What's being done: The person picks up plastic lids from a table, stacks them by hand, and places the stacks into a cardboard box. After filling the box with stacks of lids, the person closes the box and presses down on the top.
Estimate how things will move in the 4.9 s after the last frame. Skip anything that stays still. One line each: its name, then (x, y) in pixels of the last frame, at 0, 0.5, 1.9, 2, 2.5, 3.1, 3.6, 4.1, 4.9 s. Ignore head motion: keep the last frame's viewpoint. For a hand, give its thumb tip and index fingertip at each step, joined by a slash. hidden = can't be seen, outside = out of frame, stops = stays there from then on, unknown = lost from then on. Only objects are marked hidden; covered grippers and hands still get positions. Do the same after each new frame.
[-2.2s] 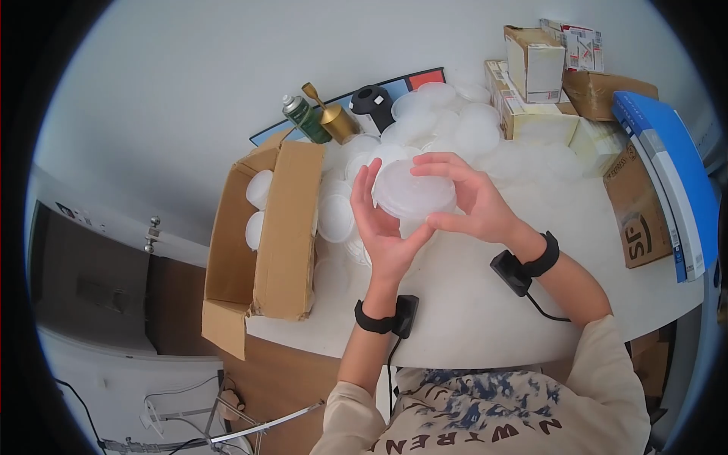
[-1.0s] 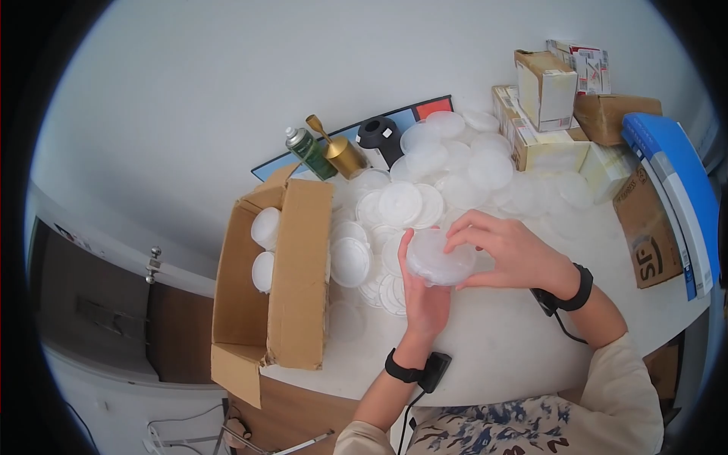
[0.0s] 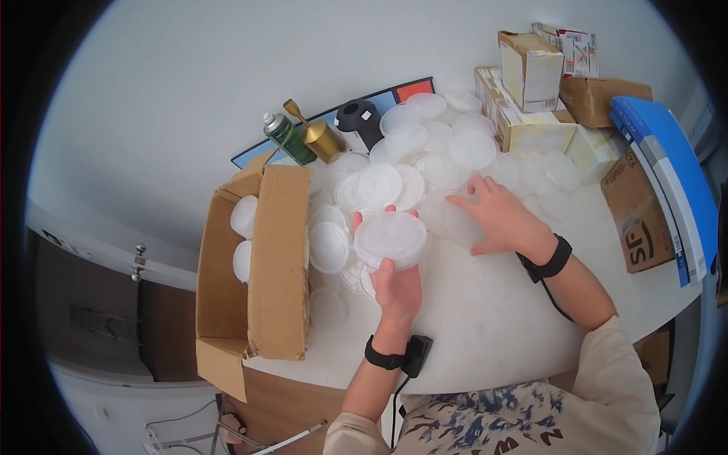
stack of translucent plastic lids: (390, 240) (391, 240) (439, 246) (439, 247) (438, 246) (435, 254) (316, 225) (221, 253) (238, 262)
translucent plastic lid: (464, 221) (472, 224) (464, 238) (464, 239) hidden hidden hidden hidden hidden
left hand: (384, 259)/(358, 211) (385, 257)/(360, 211) (469, 277)/(412, 207) (470, 278)/(415, 208) (468, 275)/(415, 210) (464, 283)/(412, 234) (424, 262)/(335, 248) (491, 294)/(492, 280) (499, 297)/(498, 284)
right hand: (476, 246)/(455, 198) (496, 248)/(462, 201) (465, 270)/(428, 217) (463, 273)/(426, 218) (450, 278)/(420, 219) (455, 296)/(414, 214) (334, 272)/(287, 194) (228, 271)/(215, 235) (252, 274)/(229, 244)

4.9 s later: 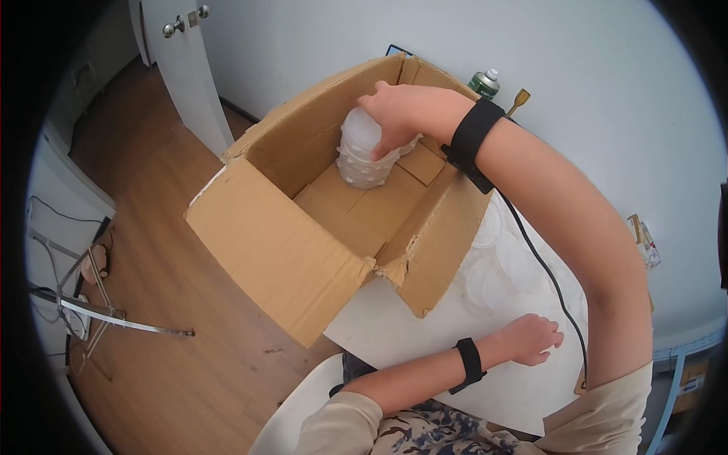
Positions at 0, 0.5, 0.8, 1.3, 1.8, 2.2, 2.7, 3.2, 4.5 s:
left hand: (545, 354)/(550, 345) (543, 355)/(547, 346) (541, 355)/(547, 346) (545, 351)/(553, 342) (557, 335)/(573, 322) (549, 330)/(563, 318) (541, 327)/(548, 319) stops
right hand: (381, 163)/(372, 107) (392, 159)/(365, 122) (399, 137)/(367, 108) (557, 142)/(536, 80) (610, 292)/(621, 268) (580, 298)/(593, 279) (562, 297)/(583, 269) stops

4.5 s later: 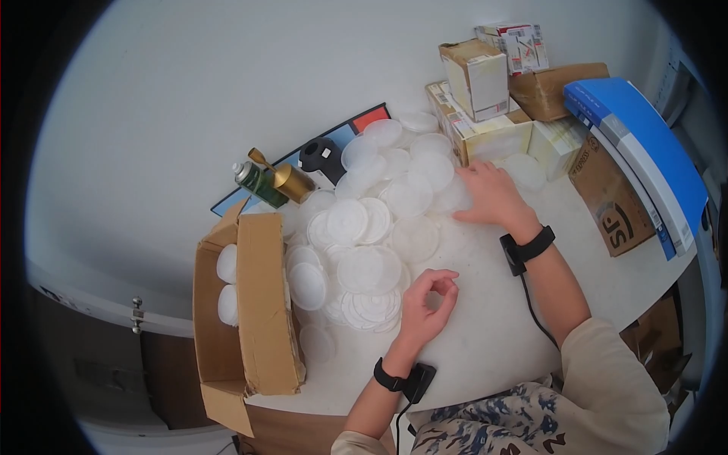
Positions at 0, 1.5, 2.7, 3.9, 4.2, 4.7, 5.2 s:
stack of translucent plastic lids: (454, 195) (421, 268) (411, 275) (403, 292) (413, 291) (425, 288) (422, 290)
left hand: (454, 287)/(453, 277) (392, 285)/(413, 252) (385, 293)/(401, 253) (369, 277)/(399, 252) (369, 282)/(406, 245) (381, 272)/(427, 245) (388, 277)/(431, 253)
right hand: (461, 214)/(461, 171) (437, 297)/(393, 245) (428, 297)/(386, 251) (409, 317)/(372, 278) (414, 268)/(392, 221) (436, 237)/(423, 191) (441, 244)/(420, 201)

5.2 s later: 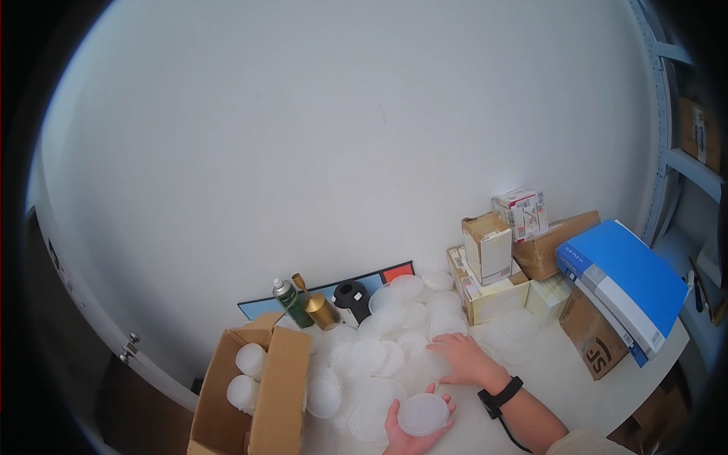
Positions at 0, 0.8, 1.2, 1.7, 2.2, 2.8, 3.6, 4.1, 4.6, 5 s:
translucent plastic lid: (518, 324) (518, 324) (518, 324) (518, 324) (513, 324) (502, 329) (499, 327) (498, 331) (492, 347) (489, 359)
left hand: (396, 401)/(433, 387) (391, 400)/(427, 387) (396, 399)/(427, 390) (390, 400)/(426, 385) (389, 401)/(424, 385) stops
right hand: (442, 381)/(430, 347) (434, 433)/(405, 401) (429, 430)/(406, 405) (466, 381)/(458, 338) (507, 345)/(514, 310) (501, 347)/(507, 310) (496, 346)/(504, 308) (497, 350)/(502, 311) (498, 372)/(492, 326) (495, 383)/(490, 341)

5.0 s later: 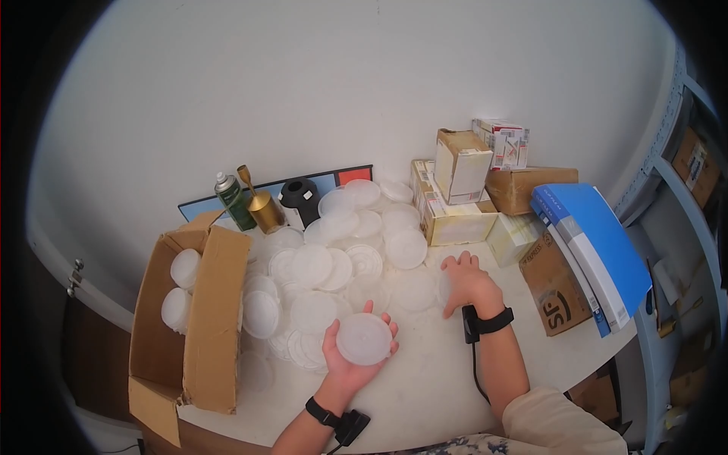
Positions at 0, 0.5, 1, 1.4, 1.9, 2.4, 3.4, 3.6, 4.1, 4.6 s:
translucent plastic lid: (445, 288) (447, 283) (378, 344) (373, 340) (376, 339) (372, 331) hidden hidden hidden hidden
left hand: (333, 319)/(370, 303) (336, 319)/(371, 305) (344, 317)/(380, 308) (344, 315)/(381, 307) (343, 314)/(380, 305) (349, 322)/(380, 310) (344, 318)/(378, 310) stops
right hand: (450, 315)/(448, 268) (452, 312)/(444, 266) (397, 368)/(358, 326) (395, 365)/(351, 322) (393, 363)/(352, 316) (385, 358)/(352, 307) (384, 367)/(352, 321) (384, 369)/(352, 321) (377, 370)/(352, 326) (375, 370)/(355, 328)

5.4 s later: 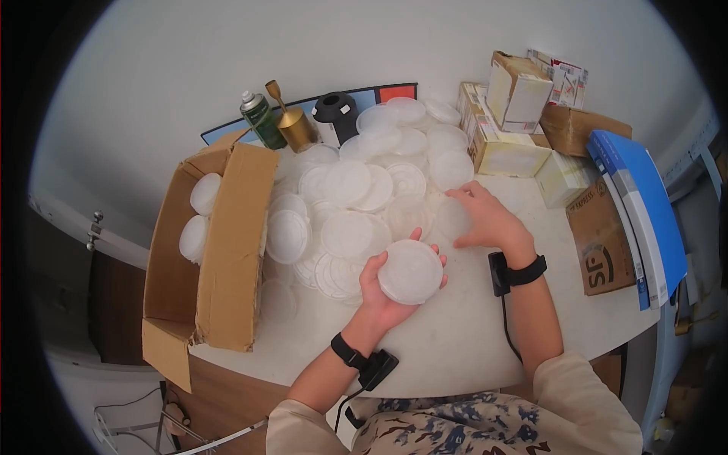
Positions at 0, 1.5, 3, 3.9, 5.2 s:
stack of translucent plastic lids: (409, 272) (405, 272) (409, 273) (424, 303) (429, 342)
translucent plastic lid: (455, 218) (409, 267) (411, 269) hidden hidden
left hand: (381, 252)/(419, 231) (373, 240)/(412, 228) (374, 242)/(413, 230) (397, 283)/(457, 260) (414, 350)/(483, 319)
right hand: (459, 244)/(452, 195) (422, 296)/(385, 242) (426, 295)/(391, 244) (426, 237)/(415, 194) (381, 302)/(358, 271)

